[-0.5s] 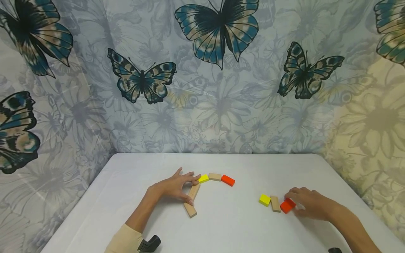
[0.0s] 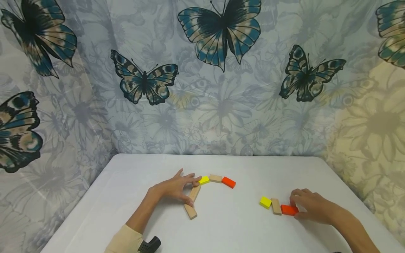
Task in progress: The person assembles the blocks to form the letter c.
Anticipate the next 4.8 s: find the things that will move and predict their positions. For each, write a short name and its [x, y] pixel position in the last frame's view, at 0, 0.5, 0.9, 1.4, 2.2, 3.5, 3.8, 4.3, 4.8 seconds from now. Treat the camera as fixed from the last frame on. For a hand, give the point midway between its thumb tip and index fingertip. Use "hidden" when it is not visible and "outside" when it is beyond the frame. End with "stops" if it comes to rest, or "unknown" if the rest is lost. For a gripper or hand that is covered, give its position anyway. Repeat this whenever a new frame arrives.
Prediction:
red rectangular block: [289, 210] [291, 206] [292, 203] [274, 201] [245, 203] [209, 214] [205, 218] stops

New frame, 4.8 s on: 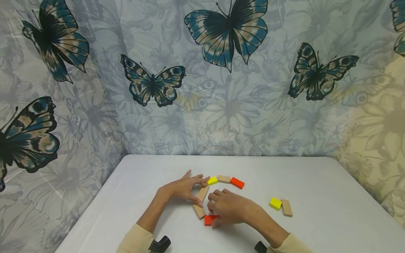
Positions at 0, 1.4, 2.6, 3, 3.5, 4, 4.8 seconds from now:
plain wooden block: [287, 208] hidden [290, 207] [291, 207] [289, 204] [274, 203] [255, 208]
right hand: [218, 222] [272, 205] [294, 205] [292, 205] [289, 202] [273, 200] [255, 208]

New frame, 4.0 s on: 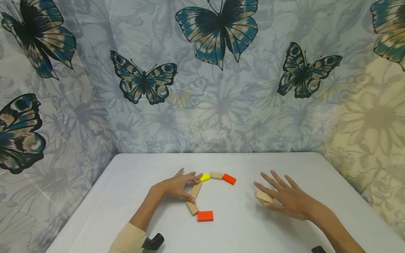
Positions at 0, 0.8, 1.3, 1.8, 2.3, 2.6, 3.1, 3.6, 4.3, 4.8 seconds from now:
plain wooden block: [265, 197] [247, 203] [236, 208] [225, 213] [224, 215] stops
right hand: [264, 194] [246, 202] unknown

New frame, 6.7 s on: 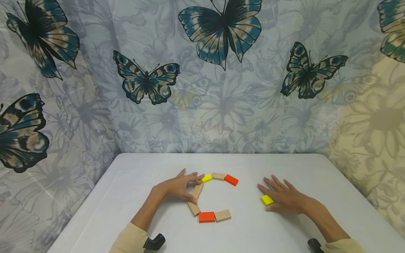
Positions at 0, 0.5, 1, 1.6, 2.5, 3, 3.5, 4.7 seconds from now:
small yellow block: [267, 200] [267, 199] [266, 198] [264, 197] [253, 200] [242, 206] [233, 206] [234, 212]
right hand: [268, 198] [267, 199] [267, 199] [266, 200] [256, 203] [244, 209] [236, 210] [240, 218]

